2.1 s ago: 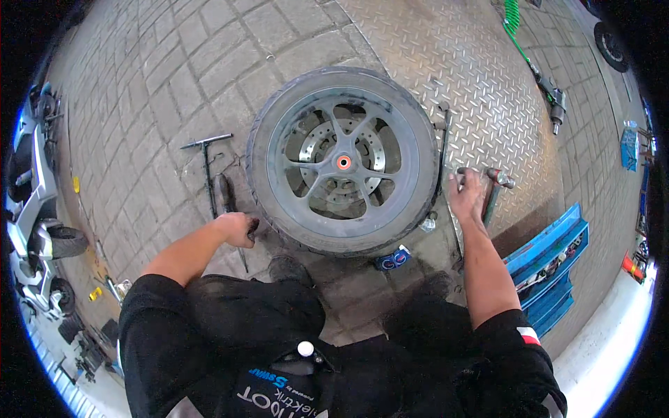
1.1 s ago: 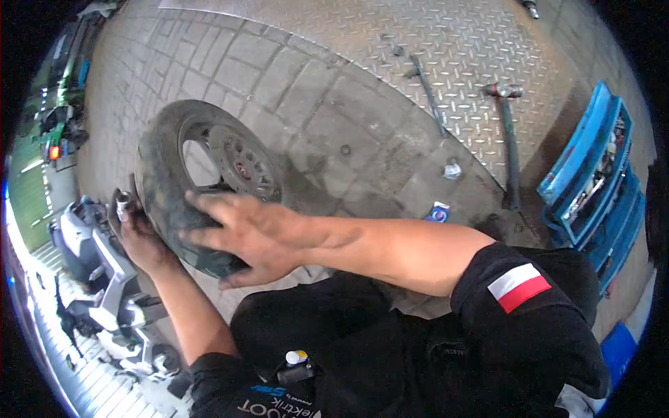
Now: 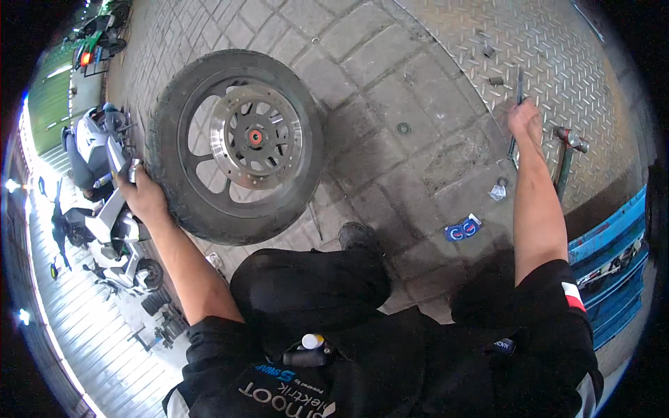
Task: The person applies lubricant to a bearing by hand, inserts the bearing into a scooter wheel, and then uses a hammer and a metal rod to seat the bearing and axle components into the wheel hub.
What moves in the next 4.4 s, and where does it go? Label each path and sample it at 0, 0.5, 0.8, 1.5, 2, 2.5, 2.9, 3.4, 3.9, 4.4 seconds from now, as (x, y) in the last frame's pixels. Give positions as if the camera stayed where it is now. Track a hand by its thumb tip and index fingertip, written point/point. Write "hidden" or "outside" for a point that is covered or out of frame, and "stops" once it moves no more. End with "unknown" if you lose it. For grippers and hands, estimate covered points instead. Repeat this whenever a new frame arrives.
scooter wheel with tire: (236, 146) (241, 140) (242, 142) (247, 138) (248, 139) (256, 133) (252, 131) (243, 135) (240, 135) (251, 138)
silver socket: (134, 170) (137, 167) (137, 171) (141, 168) (141, 166) (146, 158) (147, 154) (142, 165) (159, 152) (196, 151)
dark metal axle rod: (518, 110) (298, 140) (283, 143) (279, 135) (272, 136) (289, 135) (290, 138) stops
small dark seal ring: (403, 129) (403, 129) (403, 129) (403, 129) (403, 129) (403, 129) (403, 129) (403, 129) (403, 129) (387, 128)
left hand: (134, 163)/(123, 162) (138, 164)/(129, 157) (140, 167)/(131, 159) (143, 164)/(135, 157) (147, 159)/(136, 153) (147, 155)/(138, 147) (149, 152)/(137, 142) (145, 155)/(135, 148) (162, 151)/(150, 132) (210, 148)/(195, 120)
right hand: (516, 102)/(526, 104) (327, 144)/(325, 130) (314, 142)/(313, 135) (306, 130)/(303, 124) (296, 133)/(296, 129) (315, 131)/(319, 129) (291, 134)/(298, 136) (347, 146)/(353, 121) (498, 129)/(503, 125) (398, 136)/(395, 129)

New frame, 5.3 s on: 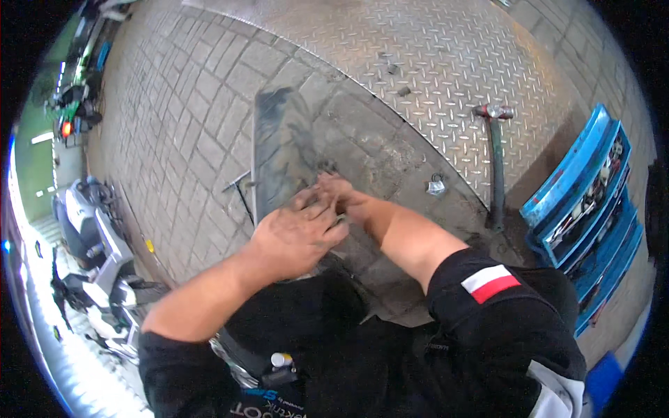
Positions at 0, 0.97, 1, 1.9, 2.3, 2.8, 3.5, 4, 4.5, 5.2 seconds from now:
scooter wheel with tire: (286, 167) (232, 184) (230, 184) (340, 176) (335, 180) stops
silver socket: hidden hidden hidden hidden (327, 290) (318, 294) (297, 185) (301, 188) (304, 191) (325, 180)
dark metal axle rod: hidden (320, 191) (324, 190) (452, 99) (435, 112) stops
small dark seal ring: hidden hidden hidden (455, 118) (333, 171) (379, 137) (469, 133) (434, 140) (441, 140) (450, 141)
left hand: (328, 243)/(338, 229) (262, 258)/(273, 240) (260, 258)/(272, 239) (414, 227)/(420, 222) (321, 303)/(323, 283) (314, 300)/(318, 283) (303, 195)/(300, 176) (314, 204)/(320, 183) (310, 197)/(309, 183) (325, 189)/(321, 172)
right hand: (320, 196)/(315, 189) (354, 193)/(353, 193) (363, 191)/(362, 191) (445, 122)/(454, 112) (341, 172)/(340, 160) (380, 137)/(391, 128) (462, 134)/(473, 121) (432, 146)/(441, 135) (449, 140)/(463, 126) (491, 130)/(500, 132)

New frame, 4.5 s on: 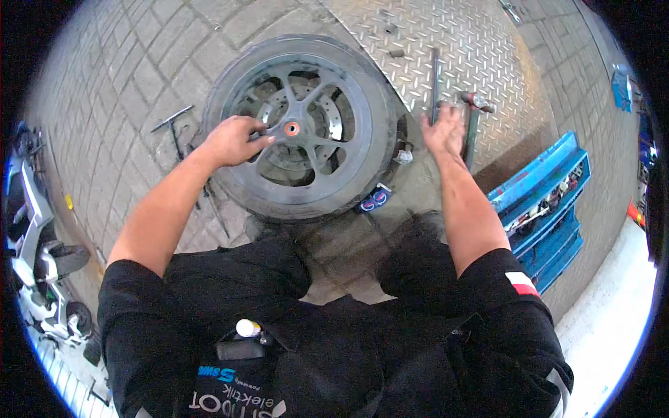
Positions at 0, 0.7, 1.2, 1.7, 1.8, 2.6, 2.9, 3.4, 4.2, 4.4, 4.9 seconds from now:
silver socket: (258, 135) (287, 126) (287, 128) (290, 127) (291, 126) (295, 126) (294, 130) (295, 126) (294, 127) (277, 112) (224, 72)
red-headed hammer with green handle: (471, 131) (472, 137) (394, 77) (337, 107) (333, 109) (321, 132) (317, 136) (315, 132) (299, 133) (317, 137) (476, 85)
left hand: (265, 143)/(265, 127) (286, 135)/(284, 115) (289, 138)/(286, 115) (291, 141)/(291, 118) (292, 140)/(293, 117) (292, 141)/(293, 121) (290, 141)/(297, 122) (296, 137)/(296, 118) (295, 137)/(291, 119) (298, 137)/(299, 118) (239, 83)/(235, 71)
right hand: (426, 114)/(443, 105) (465, 117)/(471, 121) (395, 95)/(403, 81) (354, 130)/(355, 103) (349, 131)/(351, 104) (330, 154)/(338, 134) (335, 159)/(339, 133) (333, 149)/(345, 131) (331, 147)/(340, 128) (335, 149)/(348, 136) (465, 81)/(477, 78)

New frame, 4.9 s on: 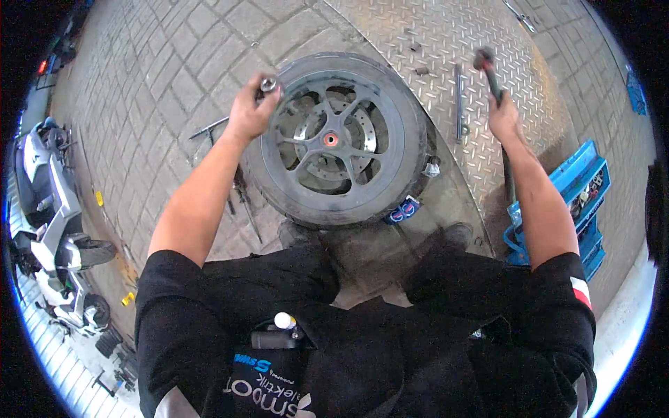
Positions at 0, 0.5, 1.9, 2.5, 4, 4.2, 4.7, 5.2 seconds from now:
silver socket: (268, 86) (303, 157) (255, 172) (256, 171) (197, 156) (201, 119) (291, 119) hidden
dark metal axle rod: (458, 102) (458, 102) (375, 111) (336, 126) (482, 178) (484, 165) stops
red-headed hammer with green handle: (498, 99) (490, 132) (485, 147) stops
large dark-handled screwdriver: (244, 195) (244, 195) (244, 195) (244, 195) (195, 147) (190, 112) (277, 111) (290, 122)
left hand: (282, 97)/(277, 85) (304, 168)/(311, 155) (260, 182)/(256, 155) (260, 184)/(257, 157) (208, 163)/(205, 161) (225, 125)/(220, 112) (304, 131)/(301, 115) (312, 140)/(311, 128)
right hand: (489, 96)/(500, 93) (487, 132)/(497, 122) (390, 102)/(388, 93) (330, 115)/(336, 112) (517, 187)/(519, 178) (519, 178)/(520, 170) (525, 184)/(525, 175) (522, 184)/(521, 173)

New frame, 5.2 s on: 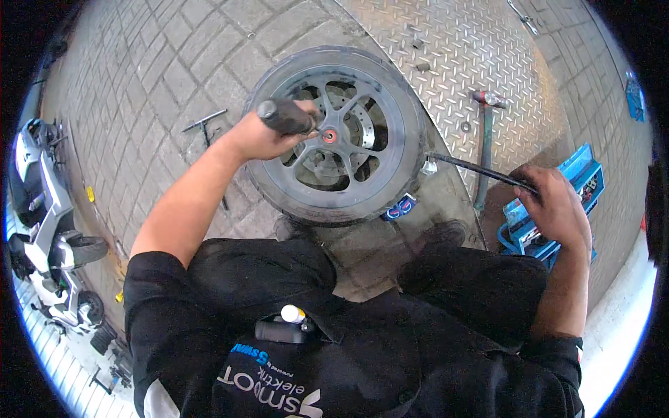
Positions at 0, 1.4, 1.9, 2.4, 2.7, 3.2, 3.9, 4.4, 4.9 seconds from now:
silver socket: hidden hidden (229, 204) (232, 206) (235, 206) (239, 209) stops
dark metal axle rod: (485, 171) (363, 141) (346, 134) hidden hidden hidden hidden (275, 103) (482, 105)
large dark-handled screwdriver: (291, 119) (204, 138) (237, 198) (241, 199) (242, 200) (248, 205) stops
left hand: (312, 137)/(311, 124) (213, 162)/(207, 150) (229, 212)/(230, 202) (232, 217)/(234, 205) (235, 217)/(238, 206) (238, 219)/(241, 208) (234, 221)/(235, 215) stops
right hand: (521, 191)/(521, 179) (400, 145)/(402, 141) (378, 128)/(384, 127) (317, 133)/(325, 132) (326, 139)/(337, 137) (320, 130)/(338, 134) (323, 139)/(322, 130) (322, 96)/(286, 75) (467, 129)/(470, 119)

